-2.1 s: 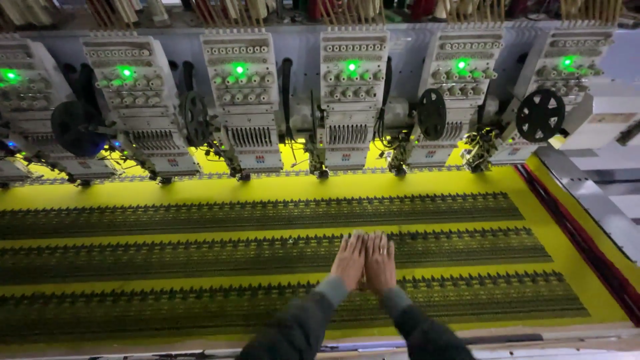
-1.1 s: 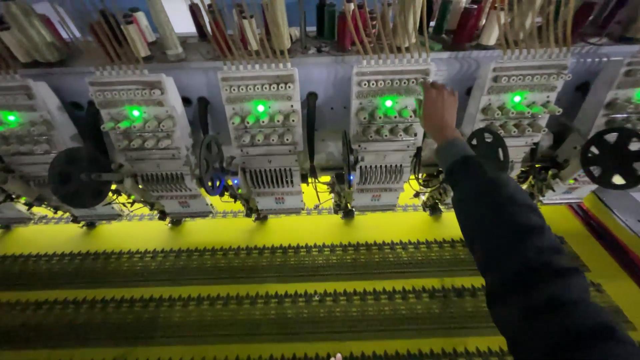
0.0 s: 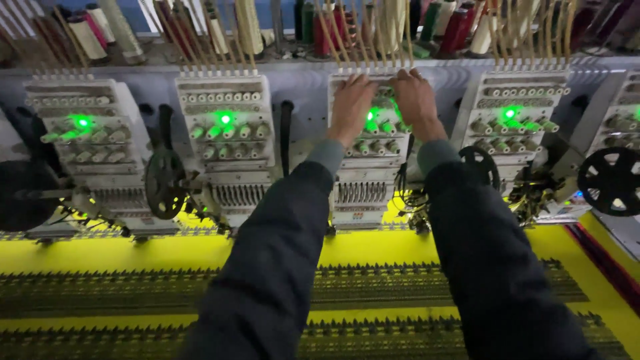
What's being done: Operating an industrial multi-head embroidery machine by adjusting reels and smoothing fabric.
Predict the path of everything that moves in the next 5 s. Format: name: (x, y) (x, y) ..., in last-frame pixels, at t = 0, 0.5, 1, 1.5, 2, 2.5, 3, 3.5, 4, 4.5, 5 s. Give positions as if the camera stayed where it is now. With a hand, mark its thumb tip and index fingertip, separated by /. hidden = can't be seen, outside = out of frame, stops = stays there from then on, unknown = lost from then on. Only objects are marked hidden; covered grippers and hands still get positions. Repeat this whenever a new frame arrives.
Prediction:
left hand: (365, 98)/(376, 83) (378, 97)/(369, 97) (379, 100)/(373, 95) (375, 100)/(374, 93) (385, 97)/(379, 85) (373, 95)/(377, 87) (355, 113)/(369, 97) (312, 133)/(314, 128) (353, 96)/(360, 88) (345, 85)/(355, 78) (343, 86)/(355, 76)
right hand: (400, 90)/(390, 85) (390, 93)/(387, 88) (390, 92)/(385, 88) (395, 93)/(384, 86) (396, 92)/(383, 81) (395, 91)/(382, 81) (410, 103)/(398, 88) (394, 126)/(397, 121) (387, 95)/(386, 87) (379, 84)/(376, 80) (380, 81)/(382, 80)

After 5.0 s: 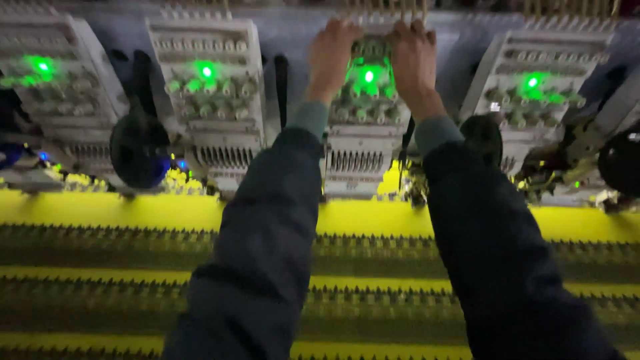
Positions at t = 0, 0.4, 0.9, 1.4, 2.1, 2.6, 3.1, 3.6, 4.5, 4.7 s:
left hand: (348, 38)/(363, 26) (355, 37)/(363, 29) (358, 36)/(363, 24) (361, 47)/(365, 34) (345, 280)/(349, 257) (318, 334)/(325, 308) (280, 335)/(287, 307) outside outside outside
right hand: (393, 35)/(395, 33) (392, 34)/(389, 32) (390, 35)/(386, 29) (392, 55)/(390, 36) (350, 274)/(355, 248) (321, 327)/(327, 303) (280, 333)/(283, 307) outside outside outside

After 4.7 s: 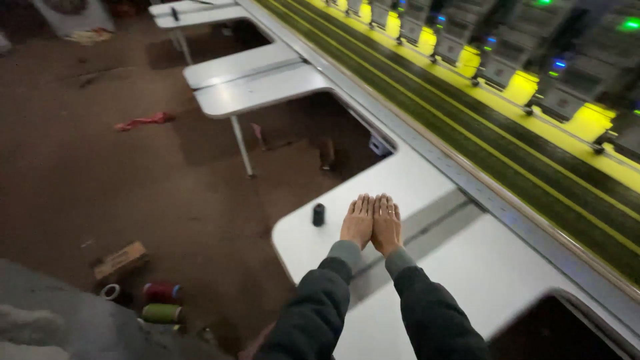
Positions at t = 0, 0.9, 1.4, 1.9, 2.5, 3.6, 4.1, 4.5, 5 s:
left hand: (369, 217)/(372, 197) (215, 117)/(216, 105) (177, 71)/(179, 63) (145, 35)/(145, 28) (123, 7)/(124, 2) outside outside outside outside
right hand: (372, 220)/(376, 196) (217, 113)/(215, 101) (178, 69)/(177, 59) (149, 34)/(147, 27) (123, 2)/outside outside outside outside outside

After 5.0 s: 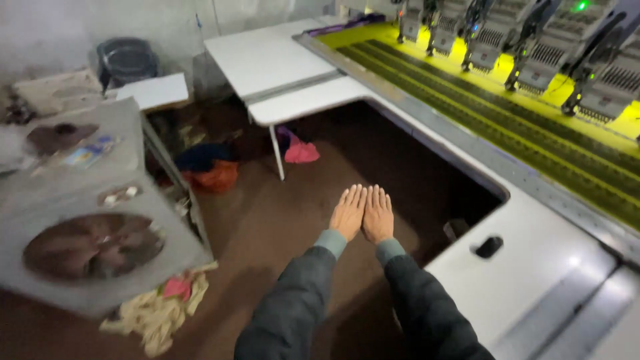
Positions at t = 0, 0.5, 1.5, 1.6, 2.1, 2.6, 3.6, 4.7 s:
left hand: (360, 214)/(366, 191) (363, 125)/(369, 113) (403, 49)/(407, 40) (403, 46)/(407, 39) (396, 35)/(400, 27) (392, 39)/(397, 31) (390, 44)/(394, 37) (401, 13)/(400, 12)
right hand: (365, 211)/(368, 190) (367, 124)/(370, 113) (403, 50)/(408, 40) (403, 46)/(407, 38) (396, 35)/(401, 27) (394, 39)/(397, 32) (393, 43)/(396, 39) (392, 44)/(396, 40)

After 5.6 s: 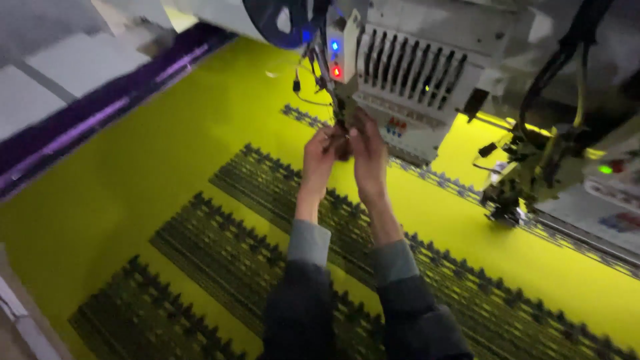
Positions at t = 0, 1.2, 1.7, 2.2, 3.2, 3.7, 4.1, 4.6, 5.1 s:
thin dark embroidery thread: (343, 134) (347, 111) (348, 98) (352, 99) stops
left hand: (344, 135)/(347, 132) (345, 109)/(345, 109) (343, 99)/(348, 115) (348, 98)/(355, 97) (352, 99)/(354, 100) (349, 100)/(353, 103) (351, 100)/(355, 101) stops
right hand: (361, 127)/(359, 116) (349, 113)/(347, 104) (351, 106)/(355, 103) (359, 97)/(360, 95) (360, 89)/(364, 89) (360, 91)/(364, 90) (358, 91)/(361, 90) (360, 92)/(363, 92) (359, 94)/(360, 96)

